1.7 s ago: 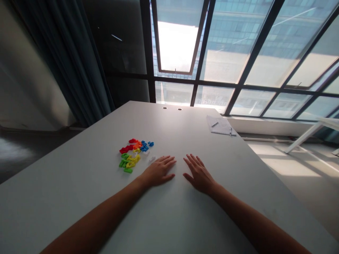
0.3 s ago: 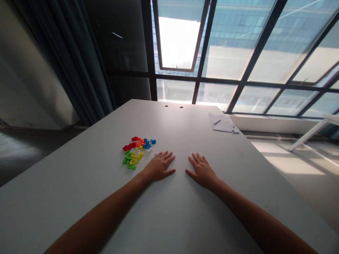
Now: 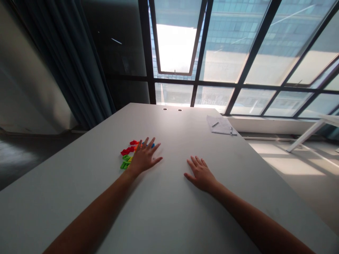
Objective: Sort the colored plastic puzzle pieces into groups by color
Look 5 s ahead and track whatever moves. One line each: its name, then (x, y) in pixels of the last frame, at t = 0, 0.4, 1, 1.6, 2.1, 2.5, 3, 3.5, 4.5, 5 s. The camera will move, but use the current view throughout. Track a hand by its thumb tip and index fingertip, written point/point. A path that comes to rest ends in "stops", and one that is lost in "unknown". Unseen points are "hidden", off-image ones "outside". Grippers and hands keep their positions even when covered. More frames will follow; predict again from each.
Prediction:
pile of colorful plastic pieces: (131, 150) (139, 153) (170, 166) (177, 175) (178, 174) (176, 177) stops
blue plastic puzzle piece: hidden hidden hidden (185, 161) (185, 161) (185, 161) (198, 157) (203, 146) (201, 143) (201, 148)
left hand: (162, 157)/(161, 144) (147, 145)/(144, 138) (177, 165)/(177, 152) (154, 153)/(150, 146) (174, 166)/(173, 156) (169, 154)/(171, 151) (162, 157)/(163, 158) stops
right hand: (184, 174)/(187, 160) (184, 174)/(187, 160) (184, 173)/(187, 156) (186, 173)/(186, 159) (195, 165)/(190, 162) (196, 163)/(192, 160) (199, 159)/(199, 157) (206, 147)/(203, 142) (201, 152)/(199, 148) (201, 152)/(200, 146)

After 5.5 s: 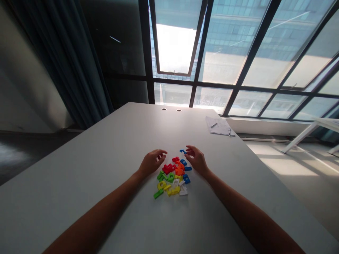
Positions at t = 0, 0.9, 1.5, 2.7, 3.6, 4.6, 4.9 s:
blue plastic puzzle piece: (183, 151) (174, 157) (175, 158) (201, 146) (202, 142) stops
left hand: (165, 156)/(167, 154) (173, 162)/(173, 154) (172, 160)/(173, 158) (170, 161)/(173, 158) (161, 159)/(164, 159) (163, 162)/(166, 162) (163, 162)/(166, 162)
right hand: (186, 154)/(185, 147) (180, 162)/(178, 160) (179, 161)/(177, 160) (202, 148)/(203, 149) (202, 149)/(200, 146) (197, 151)/(195, 145) (184, 163)/(181, 159)

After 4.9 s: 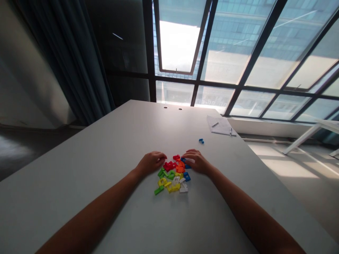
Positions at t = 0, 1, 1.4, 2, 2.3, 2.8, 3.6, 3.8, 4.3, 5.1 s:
blue plastic puzzle piece: (184, 160) (178, 161) (176, 159) (175, 157) (177, 160) (180, 156) (206, 144) (207, 143) stops
straight blue plastic piece: (188, 167) (188, 167) (188, 167) (188, 167) (188, 167) (188, 167) (188, 167) (188, 167) (188, 167) (180, 156)
left hand: (164, 160)/(167, 160) (175, 165)/(177, 159) (174, 163)/(174, 159) (174, 162)/(174, 158) (174, 164)/(173, 159) (173, 162)/(175, 156) (172, 162)/(174, 160) (172, 161)/(174, 160) (171, 160)/(174, 159) (174, 162)/(174, 160)
right hand: (185, 161)/(181, 158) (178, 164)/(180, 152) (179, 164)/(178, 155) (180, 163)/(176, 160) (179, 165)/(178, 156) (182, 160)/(183, 155) (207, 147)/(209, 143) (206, 148)/(208, 143) (199, 151)/(198, 150) (181, 159)/(181, 156)

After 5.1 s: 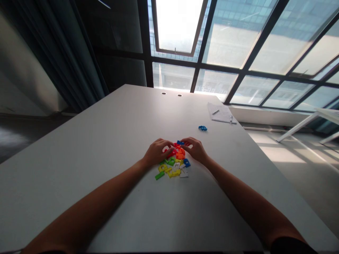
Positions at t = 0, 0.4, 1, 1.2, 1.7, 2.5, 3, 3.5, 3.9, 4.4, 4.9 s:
straight blue plastic piece: (181, 143) (176, 147) (177, 147) (177, 147) (200, 133) (202, 130) stops
right hand: (180, 146)/(180, 143) (178, 150)/(177, 145) (179, 149)/(180, 145) (179, 149)/(179, 146) (202, 136)/(201, 134) (198, 139)/(195, 135) (187, 146)/(182, 141) (182, 147)/(183, 139) (179, 151)/(179, 141) stops

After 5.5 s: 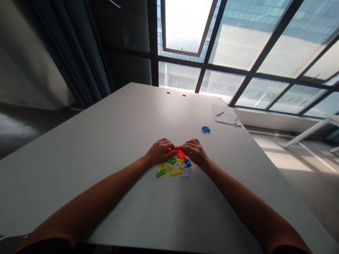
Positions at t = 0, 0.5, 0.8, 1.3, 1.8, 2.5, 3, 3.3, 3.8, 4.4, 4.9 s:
red plastic puzzle piece: (178, 149) (179, 149) (178, 149) (164, 136) (169, 131) (173, 126) stops
left hand: (177, 152)/(174, 152) (177, 152)/(174, 151) (177, 151)/(174, 151) (163, 138)/(161, 139) (164, 140)/(164, 136) (164, 149)/(170, 151) (171, 150)/(174, 144) (176, 151)/(175, 149) stops
right hand: (182, 151)/(179, 150) (182, 151)/(183, 148) (182, 151)/(181, 151) (184, 147)/(182, 144) (184, 146)/(181, 147) (178, 156)/(175, 156) (180, 154)/(177, 152) (182, 154)/(176, 150) (180, 152)/(180, 148) stops

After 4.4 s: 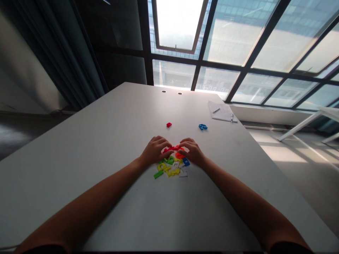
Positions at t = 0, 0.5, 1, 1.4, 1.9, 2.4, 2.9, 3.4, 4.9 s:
red plastic puzzle piece: (175, 148) (176, 148) (175, 146) (159, 135) (164, 129) stops
red plastic puzzle piece: (168, 151) (168, 151) (168, 151) (168, 151) (168, 151) (170, 149) (170, 148) (172, 147) (174, 144)
left hand: (173, 151)/(171, 149) (173, 151)/(171, 147) (172, 149)/(171, 145) (161, 137)/(155, 136) (162, 141)/(163, 136) (165, 148)/(169, 146) (171, 152)/(170, 147) (173, 150)/(171, 145) (176, 148)/(173, 144)
right hand: (177, 151)/(178, 148) (177, 151)/(177, 146) (178, 150)/(177, 143) (178, 148)/(176, 142) (178, 148)/(175, 145) (177, 151)/(172, 150) (177, 151)/(172, 150) (177, 151)/(173, 152) (177, 149)/(175, 148)

